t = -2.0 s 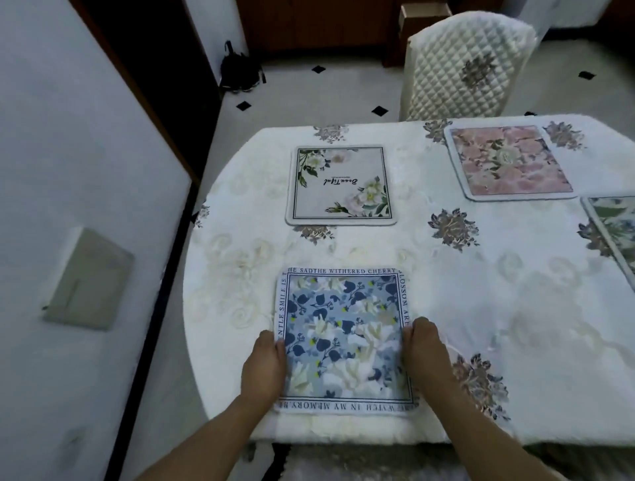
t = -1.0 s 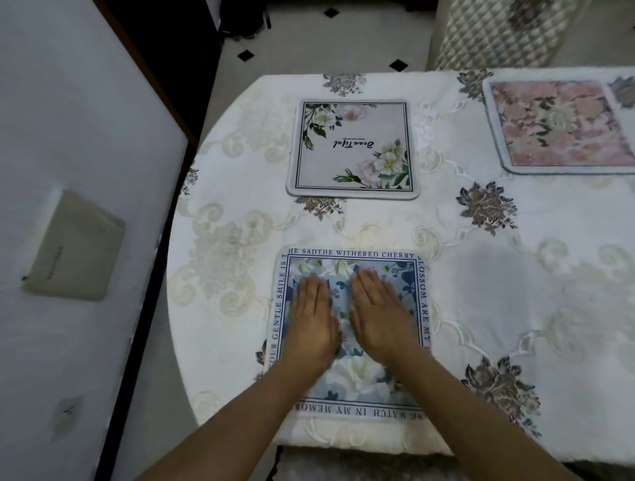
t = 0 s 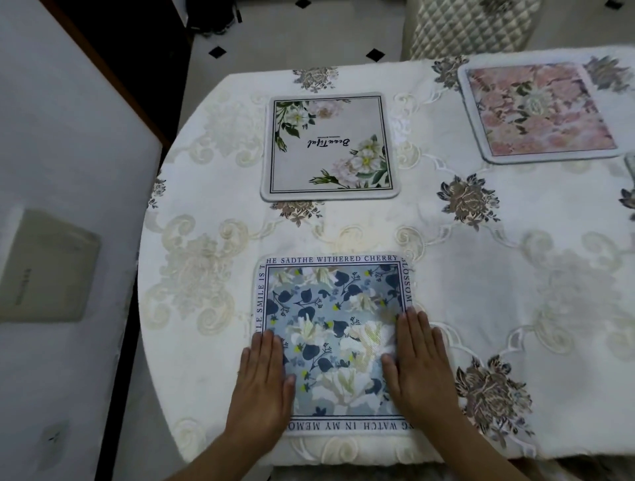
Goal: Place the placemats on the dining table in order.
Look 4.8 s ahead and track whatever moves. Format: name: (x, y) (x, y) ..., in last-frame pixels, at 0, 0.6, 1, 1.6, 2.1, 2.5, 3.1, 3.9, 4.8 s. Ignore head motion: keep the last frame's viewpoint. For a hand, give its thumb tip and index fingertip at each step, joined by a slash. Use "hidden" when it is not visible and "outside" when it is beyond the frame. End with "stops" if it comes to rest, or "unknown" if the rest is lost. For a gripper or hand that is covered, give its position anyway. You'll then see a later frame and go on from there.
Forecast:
white floral 'Beautiful' placemat: (329, 145) (329, 145) (329, 145) (329, 145) (329, 145) (329, 145) (329, 145) (324, 142) (120, 139)
left hand: (290, 375)/(276, 339) (267, 181)/(247, 179) (264, 175)/(249, 174) (132, 223)/(141, 209) (99, 129)/(114, 117) (152, 61)/(165, 57) (282, 53)/(290, 53) (380, 115)/(390, 113) (184, 93)/(188, 88)
right hand: (388, 354)/(405, 317) (387, 356)/(403, 318) (386, 214)/(391, 207) (264, 237)/(282, 233) (223, 197)/(228, 208) (237, 160)/(235, 167) (242, 148)/(228, 146) (273, 148)/(270, 151) (9, 167)/(20, 158)

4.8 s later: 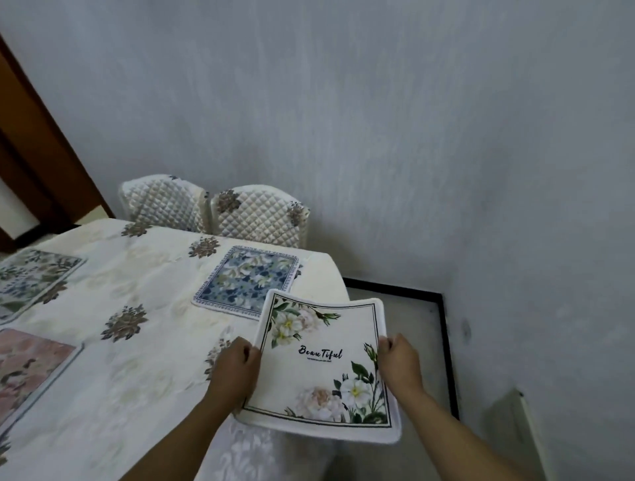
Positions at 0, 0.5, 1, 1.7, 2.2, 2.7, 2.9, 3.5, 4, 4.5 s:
white floral 'Beautiful' placemat: (320, 362) (379, 299) (375, 224) (315, 189) (268, 182) (229, 197) (226, 200) (180, 219) (153, 225) (146, 244)
left hand: (253, 349)/(250, 362) (322, 295)/(322, 303) (330, 222)/(332, 227) (295, 206)/(304, 206) (250, 197)/(257, 197) (240, 207)/(248, 206) (246, 204)/(253, 204) (207, 216)/(214, 215) (183, 216)/(188, 215) (174, 234)/(179, 232)
right hand: (385, 338)/(387, 353) (434, 279)/(435, 291) (417, 206)/(420, 216) (327, 161)/(336, 165) (275, 156)/(282, 159) (212, 170)/(220, 173) (200, 179)/(210, 176) (146, 202)/(154, 202) (114, 213)/(122, 211) (104, 236)/(110, 234)

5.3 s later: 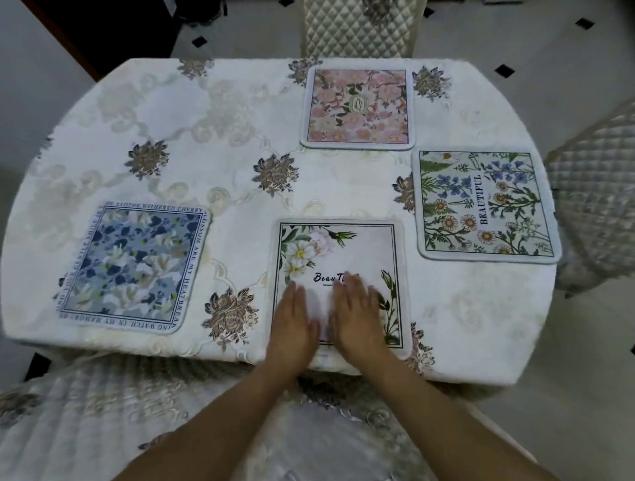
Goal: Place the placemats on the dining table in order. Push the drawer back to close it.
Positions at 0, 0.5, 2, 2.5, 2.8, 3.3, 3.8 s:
left hand: (313, 317)/(299, 291) (301, 327)/(295, 297) (285, 318)/(280, 294) (298, 276)/(290, 263) (383, 286)/(365, 272) (514, 278)/(485, 263) outside
right hand: (334, 313)/(341, 283) (360, 321)/(368, 295) (371, 321)/(379, 310) (404, 290)/(415, 298) (522, 297)/(530, 295) outside outside

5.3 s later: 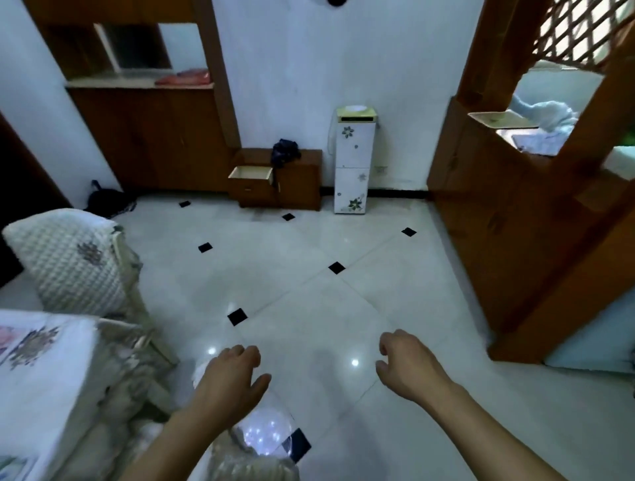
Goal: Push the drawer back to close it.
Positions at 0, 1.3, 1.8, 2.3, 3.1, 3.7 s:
left hand: (272, 367)/(259, 357) (251, 154)/(245, 155) (224, 136)/(221, 138) (235, 126)/(233, 128) (240, 170)/(239, 171) (238, 176)/(237, 176)
right hand: (378, 357)/(385, 353) (282, 147)/(285, 148) (249, 136)/(252, 136) (248, 133)/(251, 134) (248, 171)/(249, 172) (253, 178)/(251, 177)

